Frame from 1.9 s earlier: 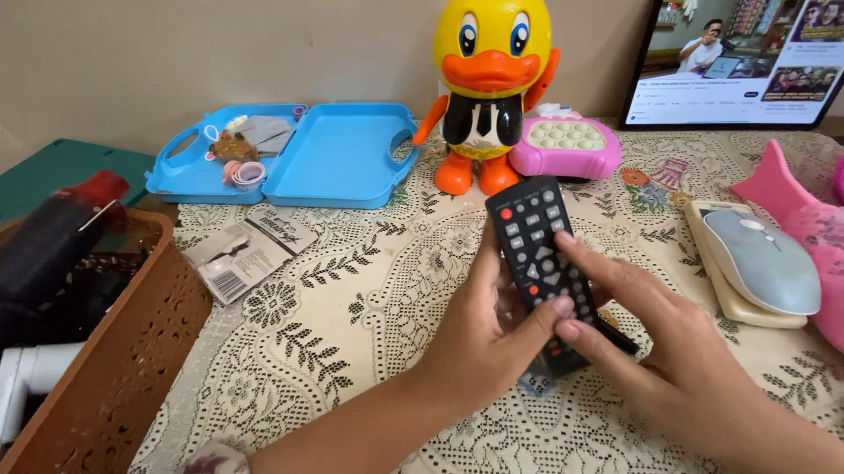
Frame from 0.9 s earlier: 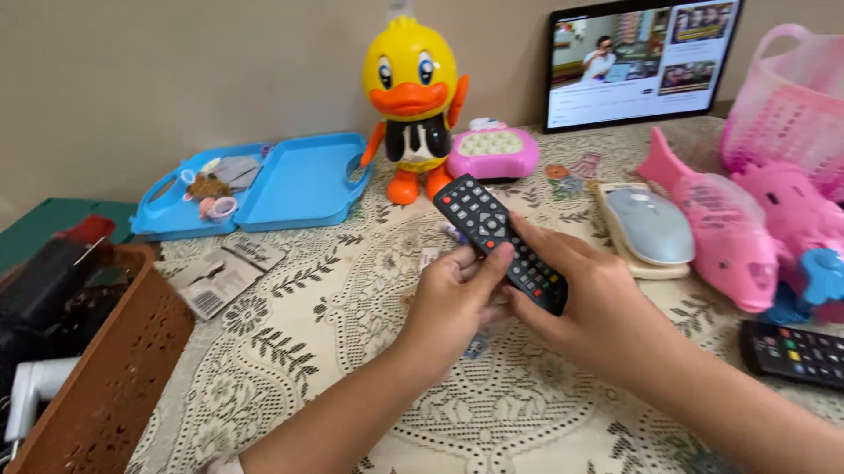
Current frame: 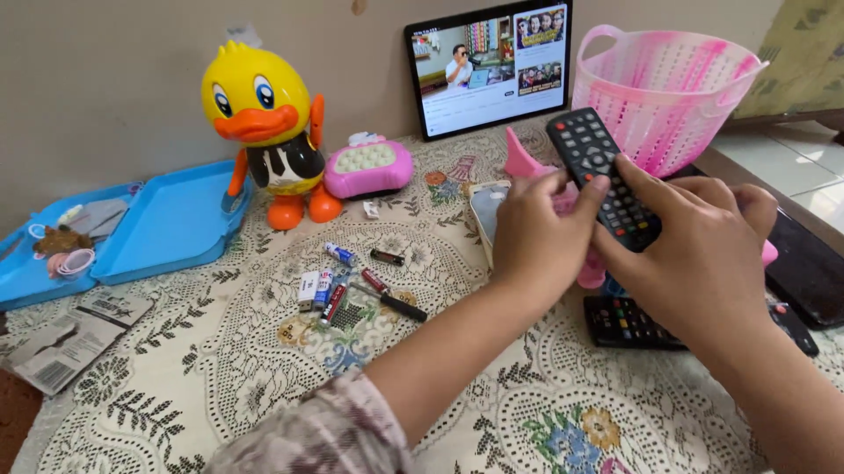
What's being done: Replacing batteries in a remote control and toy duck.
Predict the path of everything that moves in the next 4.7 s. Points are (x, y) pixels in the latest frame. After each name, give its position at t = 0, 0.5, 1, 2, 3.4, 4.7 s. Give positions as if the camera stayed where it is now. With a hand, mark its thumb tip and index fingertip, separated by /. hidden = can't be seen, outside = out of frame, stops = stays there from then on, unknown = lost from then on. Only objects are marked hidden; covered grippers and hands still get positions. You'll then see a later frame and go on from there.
black remote with grey buttons: (605, 179) (614, 191) (621, 203) (614, 193) (507, 190) (507, 190)
red and black battery: (334, 303) (334, 303) (334, 303) (334, 303) (334, 303) (379, 313)
slim black battery: (386, 257) (386, 257) (386, 257) (386, 257) (386, 257) (418, 265)
left hand: (606, 181)/(572, 179) (617, 194)/(577, 179) (617, 202)/(585, 172) (632, 212)/(603, 183) (456, 267)/(434, 217) (347, 280)/(341, 273)
right hand: (592, 232)/(622, 164) (607, 235)/(633, 176) (613, 233)/(638, 185) (645, 202)/(646, 169) (449, 266)/(423, 213) (409, 268)/(394, 254)

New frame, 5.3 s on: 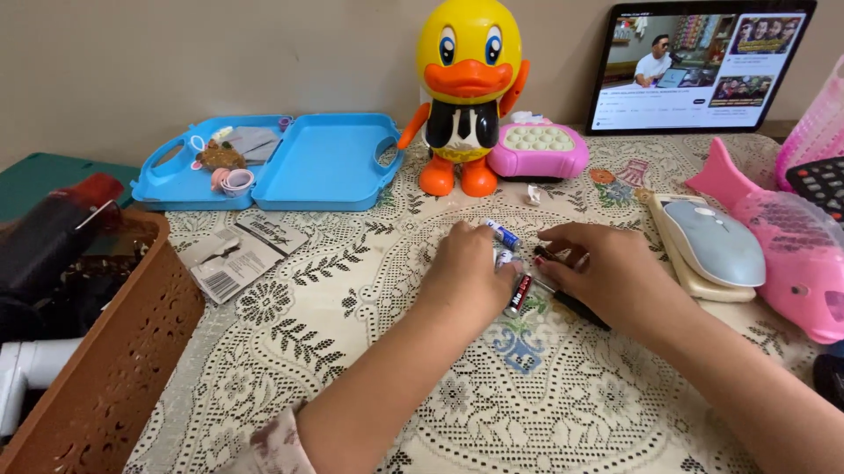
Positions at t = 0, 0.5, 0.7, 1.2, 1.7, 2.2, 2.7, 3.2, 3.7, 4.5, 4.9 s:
blue and white battery: (502, 261) (508, 258) (509, 261) (518, 267) (518, 268) (530, 269) stops
red and black battery: (520, 292) (520, 287) (520, 283) (525, 274) (531, 276) (538, 278) stops
slim black battery: (549, 254) (553, 256) (554, 258) hidden hidden hidden (568, 254) stops
left hand: (518, 268)/(487, 242) (550, 317)/(496, 243) (538, 311)/(497, 245) (529, 297)/(505, 264) (543, 289)/(502, 263) (496, 278)/(500, 230) (480, 281)/(489, 254) (480, 280)/(488, 249) (483, 269)/(487, 250) (476, 261)/(466, 226) (430, 249)/(423, 230)
right hand: (536, 266)/(543, 238) (537, 265)/(543, 241) (533, 266)/(539, 241) (534, 247)/(523, 228) (539, 260)/(527, 237) (544, 258)/(525, 227) (592, 232)/(555, 198) (585, 236)/(566, 218) (578, 233)/(564, 213) (499, 271)/(487, 241) (447, 269)/(443, 254)

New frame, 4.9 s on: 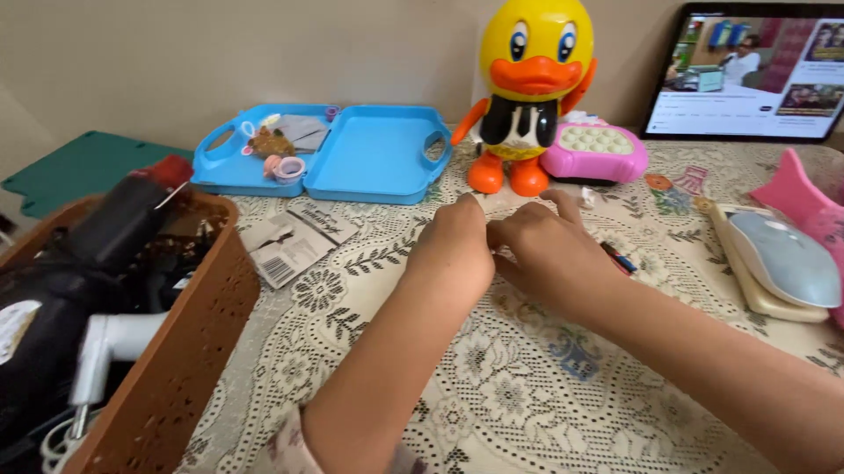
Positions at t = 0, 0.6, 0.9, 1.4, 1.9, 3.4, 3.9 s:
yellow toy duck: (525, 90) (525, 90) (525, 90) (525, 90) (525, 90) (529, 91) (523, 107)
left hand: (478, 245)/(470, 225) (431, 246)/(425, 236) (427, 242)/(402, 222) (432, 244)/(415, 223) (476, 217)/(472, 195) (601, 60)/(477, 36) (573, 65)/(468, 33)
right hand: (495, 266)/(491, 251) (440, 270)/(436, 248) (433, 271)/(430, 245) (441, 262)/(443, 238) (483, 222)/(476, 193) (586, 105)/(646, 77) (555, 133)/(574, 86)

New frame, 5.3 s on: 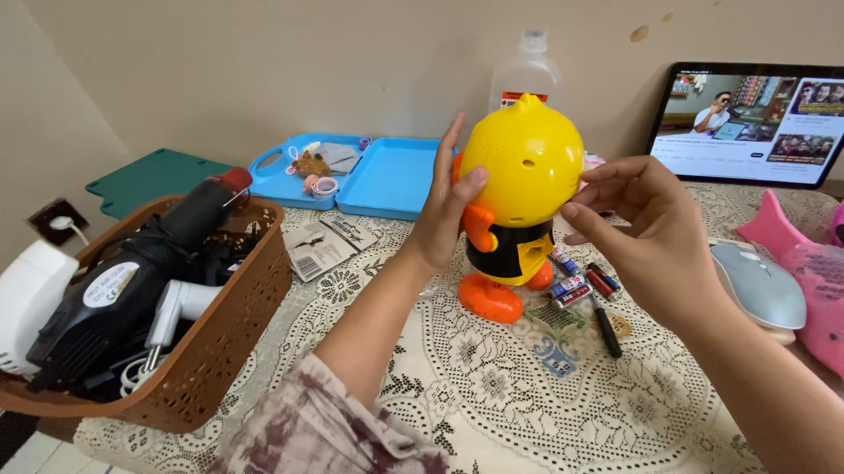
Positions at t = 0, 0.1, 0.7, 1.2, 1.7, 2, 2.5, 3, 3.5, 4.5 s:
yellow toy duck: (516, 204) (515, 205) (530, 199) (526, 192) (529, 192) (527, 193) (529, 191) (530, 191) (532, 191) (540, 189)
blue and white battery: (564, 262) (564, 262) (564, 262) (564, 262) (564, 262) (564, 262) (564, 262) (567, 267) (575, 257) (555, 238)
left hand: (480, 170)/(463, 117) (477, 169)/(460, 118) (455, 177)/(467, 167) (533, 217)/(472, 167) (545, 226)/(472, 166) (548, 241)/(466, 159) (545, 240)/(467, 157) (551, 235)/(460, 164) (549, 233)/(462, 163) (558, 252)/(463, 178)
right hand: (572, 211)/(586, 180) (581, 205)/(607, 162) (555, 246)/(567, 215) (574, 244)/(568, 219) (578, 246)/(573, 214) (580, 248)/(569, 215) (596, 248)/(588, 228) (566, 273)/(562, 247) (585, 255)/(584, 232) (586, 236)/(593, 216)

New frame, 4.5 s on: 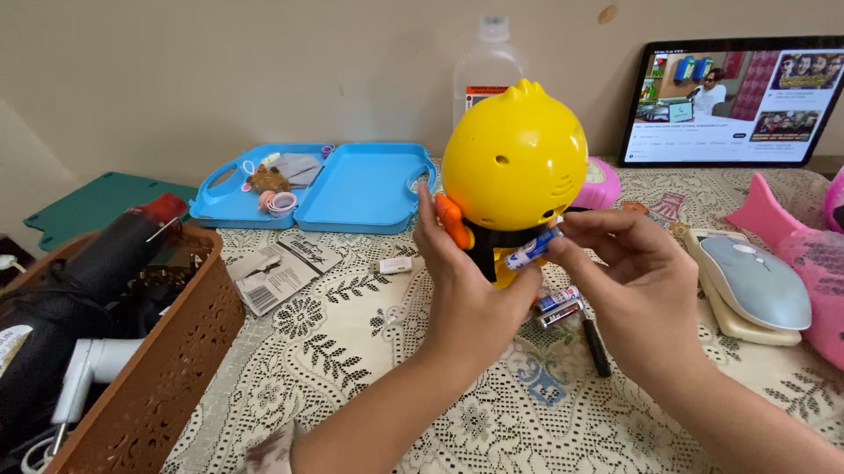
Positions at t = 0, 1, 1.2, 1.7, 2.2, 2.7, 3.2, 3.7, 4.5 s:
yellow toy duck: (512, 195) (515, 196) (514, 193) (514, 195) (503, 190) (506, 201) (501, 203) (450, 208) (449, 202)
blue and white battery: (533, 249) (543, 245) (541, 243) (545, 245) (557, 233) (561, 240) (539, 270) (526, 261) (516, 256)
left hand: (535, 267)/(421, 191) (554, 257)/(526, 239) (552, 256)/(524, 237) (567, 272)/(519, 233) (509, 223)/(425, 175) (538, 252)/(484, 204) (527, 248)/(487, 212) (458, 216)/(456, 210) (473, 233)/(478, 215)
right hand: (564, 248)/(571, 223) (577, 237)/(563, 234) (566, 245)/(554, 233) (550, 269)/(552, 235) (554, 254)/(573, 226) (559, 252)/(582, 230) (534, 285)/(549, 265) (533, 281)/(544, 253) (530, 279)/(541, 259)

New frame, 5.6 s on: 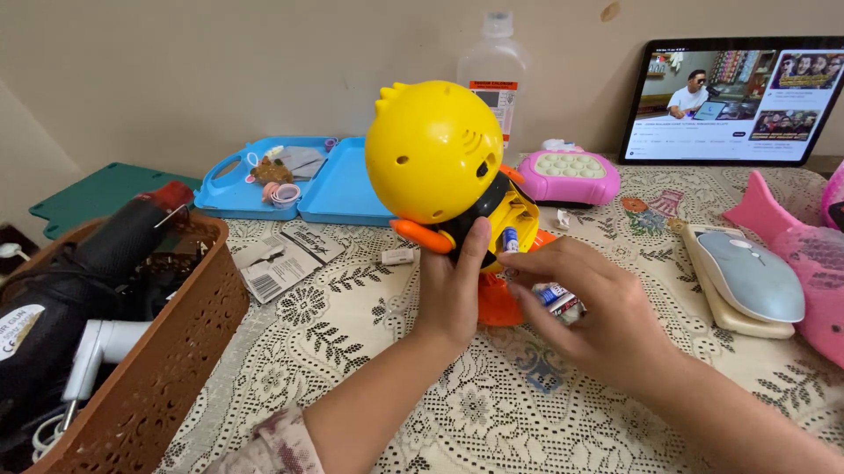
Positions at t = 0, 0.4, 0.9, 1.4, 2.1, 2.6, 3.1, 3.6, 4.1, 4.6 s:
yellow toy duck: (455, 195) (461, 197) (459, 197) (470, 197) (490, 198) (497, 196) (487, 187) (488, 187) stops
blue and white battery: (510, 244) (517, 248) (514, 246) (522, 247) (527, 252) (527, 249) (514, 243) (509, 244) (509, 248) (505, 252)
left hand: (479, 225)/(472, 202) (483, 233)/(488, 216) (478, 231)/(488, 210) (493, 239)/(489, 206) (513, 247)/(508, 221) (521, 247)/(491, 208) (509, 233)/(466, 191) (503, 231)/(456, 189) (503, 233)/(464, 191) (498, 230)/(467, 189)
right hand: (518, 296)/(510, 264) (522, 280)/(536, 235) (512, 276)/(544, 194) (518, 276)/(544, 203) (518, 278)/(545, 213) (552, 251)/(550, 217) (566, 291)/(535, 207) (544, 300)/(525, 213) (545, 313)/(534, 289) (537, 327)/(513, 299)

